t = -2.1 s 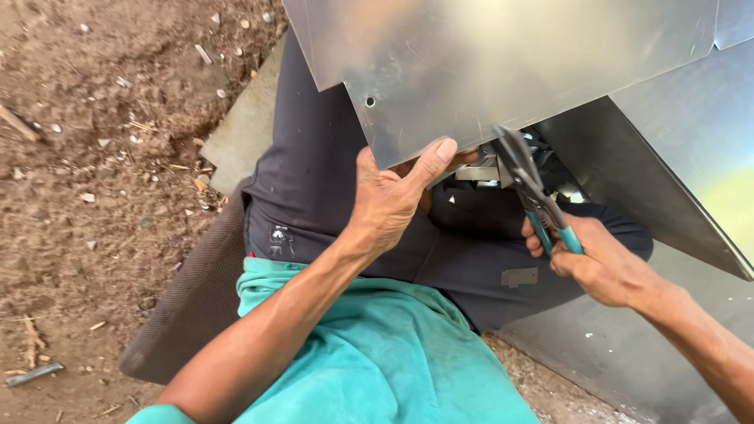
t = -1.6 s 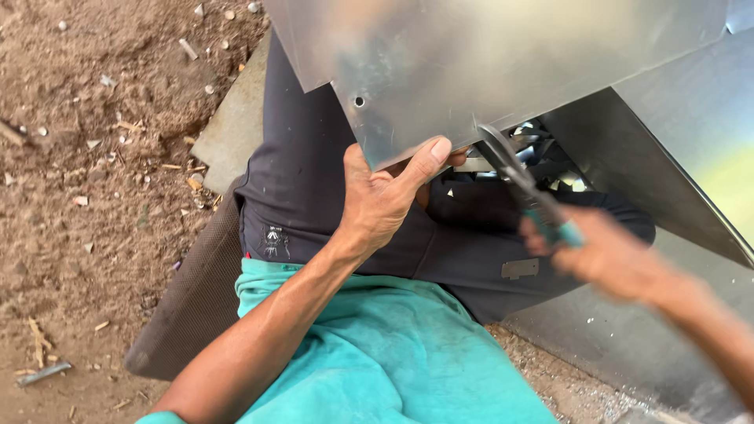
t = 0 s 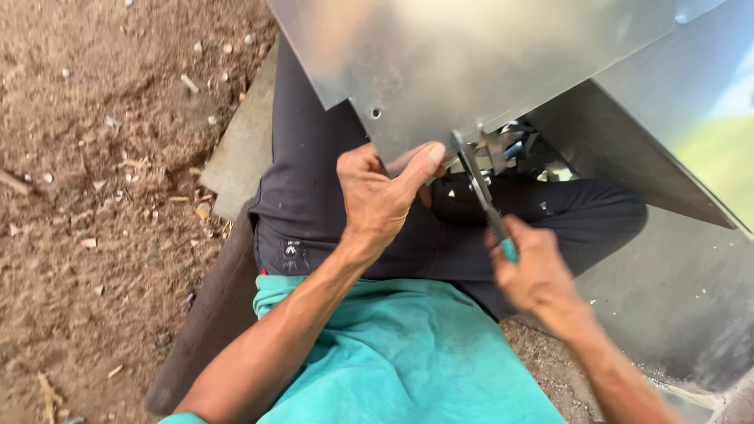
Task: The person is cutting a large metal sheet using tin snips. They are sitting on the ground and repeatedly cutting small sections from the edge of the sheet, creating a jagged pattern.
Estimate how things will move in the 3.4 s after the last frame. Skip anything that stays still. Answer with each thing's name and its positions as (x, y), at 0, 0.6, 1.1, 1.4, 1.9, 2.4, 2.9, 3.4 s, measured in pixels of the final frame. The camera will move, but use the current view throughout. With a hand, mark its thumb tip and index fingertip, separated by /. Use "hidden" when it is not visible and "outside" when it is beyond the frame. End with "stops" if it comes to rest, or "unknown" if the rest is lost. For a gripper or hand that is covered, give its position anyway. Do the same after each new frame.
large metal sheet: (465, 59) outside outside outside outside outside outside (465, 14)
tin snips with teal handles: (484, 198) (445, 307) (435, 306) (435, 306) (435, 306) (435, 306) (440, 284) (425, 228)
left hand: (436, 152)/(434, 152) (467, 194)/(455, 189) (493, 260)/(489, 265) (521, 252)/(510, 254) (501, 267)/(490, 268) (423, 259)/(417, 262) (357, 166)/(363, 159) (361, 161)/(359, 150)
right hand: (488, 257)/(482, 248) (466, 340)/(456, 332) (504, 342)/(505, 341) outside outside (707, 95)/(702, 111) (473, 322)/(464, 308) (449, 304)/(418, 268)

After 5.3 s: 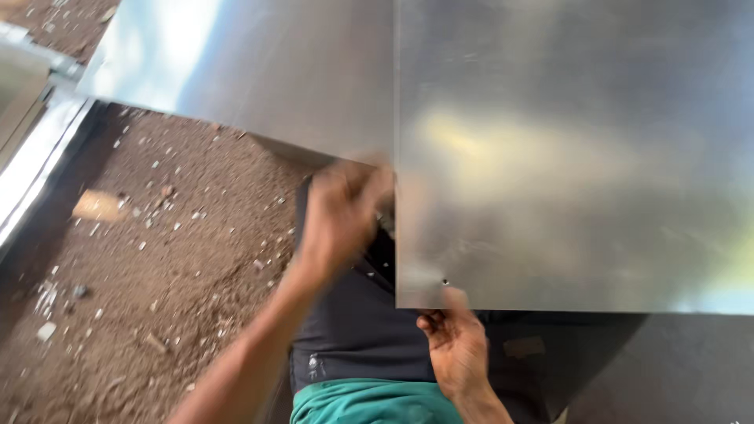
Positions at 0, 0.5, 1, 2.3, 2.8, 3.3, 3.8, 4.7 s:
large metal sheet: (554, 147) (593, 214) (582, 205) (609, 282) (595, 273) (596, 285) (578, 274) (471, 265)
small dark notched metal gauge: (524, 347) (646, 393) outside outside outside outside outside (570, 388)
left hand: (393, 194)/(391, 173) (505, 273)/(479, 301) (501, 258)/(513, 283) (607, 367)/(694, 388) (618, 369)/(705, 386) (615, 375)/(705, 389) (591, 377)/(675, 379) (425, 278)/(422, 274)
right hand: (467, 293)/(443, 293) outside outside outside outside outside outside outside

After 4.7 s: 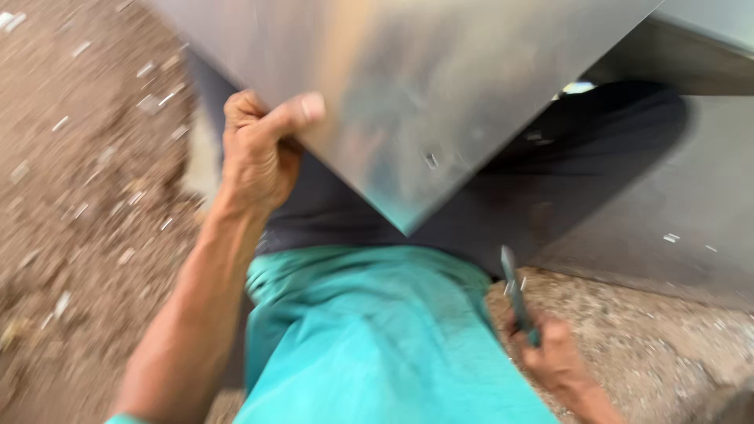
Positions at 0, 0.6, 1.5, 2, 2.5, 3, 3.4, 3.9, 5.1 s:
large metal sheet: (406, 77) (354, 56) (557, 70) (512, 64) (495, 46) (475, 19) (452, 20) (440, 15) (592, 57)
tin snips with teal handles: (518, 300) (442, 189) (597, 246) (595, 230) (591, 212) (609, 248) (531, 261) (548, 263) (625, 242)
left hand: (333, 108)/(333, 105) (341, 171)/(346, 152) (639, 175)/(639, 165) (598, 182)/(590, 170) (580, 181)/(579, 177) (603, 146)/(617, 144) (657, 150)/(645, 132) (622, 142)/(611, 130) (690, 198)/(685, 191)
right hand: (522, 329)/(515, 318) (490, 254)/(473, 241) (538, 316)/(524, 265) (529, 290)/(517, 270) (520, 255)/(511, 252) (567, 295)/(566, 288) (497, 304)/(495, 296) (498, 305)/(493, 296) (545, 284)/(538, 265)

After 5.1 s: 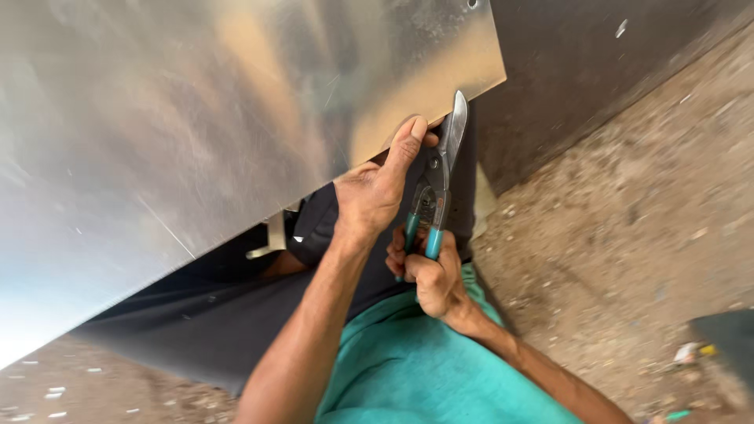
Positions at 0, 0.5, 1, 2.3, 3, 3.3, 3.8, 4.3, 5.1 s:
large metal sheet: (224, 118) (96, 257) (48, 270) (103, 193) (137, 191) (143, 197) (143, 186) (147, 178) (132, 169)
tin snips with teal handles: (438, 183) (409, 269) (278, 276) (389, 229) (390, 221) (402, 206) (371, 217) (420, 192) (371, 189)
left hand: (420, 129)/(426, 115) (142, 315)/(161, 314) (150, 346)/(125, 311) (293, 196)/(294, 181) (279, 193)/(292, 180) (285, 189)/(295, 176) (315, 169)/(317, 154) (297, 174)/(311, 159) (322, 157)/(328, 143)
right hand: (415, 265)/(400, 254) (446, 321)/(420, 287) (325, 318)/(303, 291) (399, 307)/(379, 283) (415, 296)/(396, 273) (441, 271)/(430, 258) (371, 308)/(356, 282) (454, 263)/(440, 242) (355, 291)/(346, 270)

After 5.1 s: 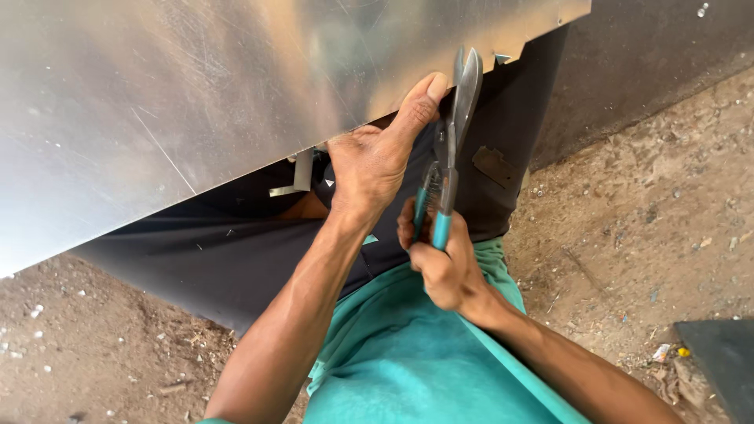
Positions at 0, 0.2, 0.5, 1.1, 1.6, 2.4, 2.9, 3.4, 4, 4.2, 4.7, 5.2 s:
large metal sheet: (224, 88) (218, 93) (208, 84) (189, 77) (192, 78) (194, 98) (192, 127) (202, 118) (209, 103) (207, 100) (194, 126) (89, 231)
tin snips with teal handles: (449, 153) (450, 155) (475, 206) (456, 213) (449, 211) (439, 209) (415, 176) (417, 175) (467, 148) (451, 204) (465, 208) (326, 257)
left hand: (423, 107)/(423, 96) (425, 97)/(423, 86) (447, 104)/(438, 92) (478, 92)/(466, 78) (441, 94)/(434, 75) (243, 164)/(258, 175) (260, 162)/(294, 136) (367, 113)/(378, 97) (410, 62)/(415, 68) (385, 86)/(396, 60) outside (136, 263)/(168, 243)
right hand: (417, 255)/(407, 234) (437, 229)/(441, 222) (483, 260)/(476, 251) (466, 259)/(463, 255) (464, 264)/(462, 258) (470, 265)/(463, 259) (485, 236)/(470, 218) (419, 273)/(397, 239) (491, 207)/(497, 201) (462, 251)/(464, 245) (476, 257)/(475, 254) (412, 280)/(390, 261)

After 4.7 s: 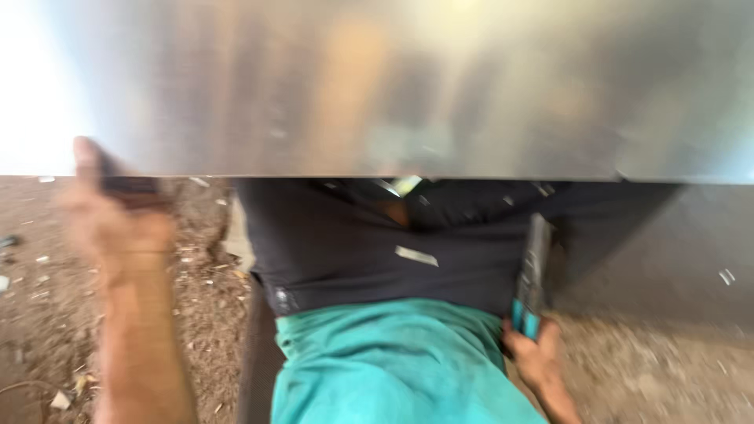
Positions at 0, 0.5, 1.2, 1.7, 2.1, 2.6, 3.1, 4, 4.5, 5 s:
large metal sheet: (377, 88) (278, 119) (265, 130) (331, 115) (319, 101) (336, 102) (355, 138) (400, 74) (424, 98) (386, 91)
tin snips with teal handles: (531, 277) (363, 264) (298, 212) (483, 192) (543, 201) (509, 296) stops
small dark notched metal gauge: (545, 246) (545, 246) (545, 246) (545, 246) (547, 235) (551, 222) (562, 212) (586, 193) (608, 171) (636, 143)
left hand: (99, 146)/(122, 147) (299, 167)/(322, 166) (293, 172)/(314, 161) (465, 167)/(478, 152) (490, 130)/(497, 138) (349, 208)/(258, 179) (197, 284)/(191, 311) (474, 193)/(472, 217) (494, 190)/(479, 181) (477, 175)/(476, 184)
right hand: (508, 325)/(506, 322) (480, 312)/(456, 287) (475, 261)/(468, 253) (455, 289)/(448, 277) (554, 267)/(558, 267) (555, 221)/(556, 205) (501, 214)/(507, 238) (593, 205)/(601, 191) (576, 173)/(561, 167) (619, 177)/(610, 160)

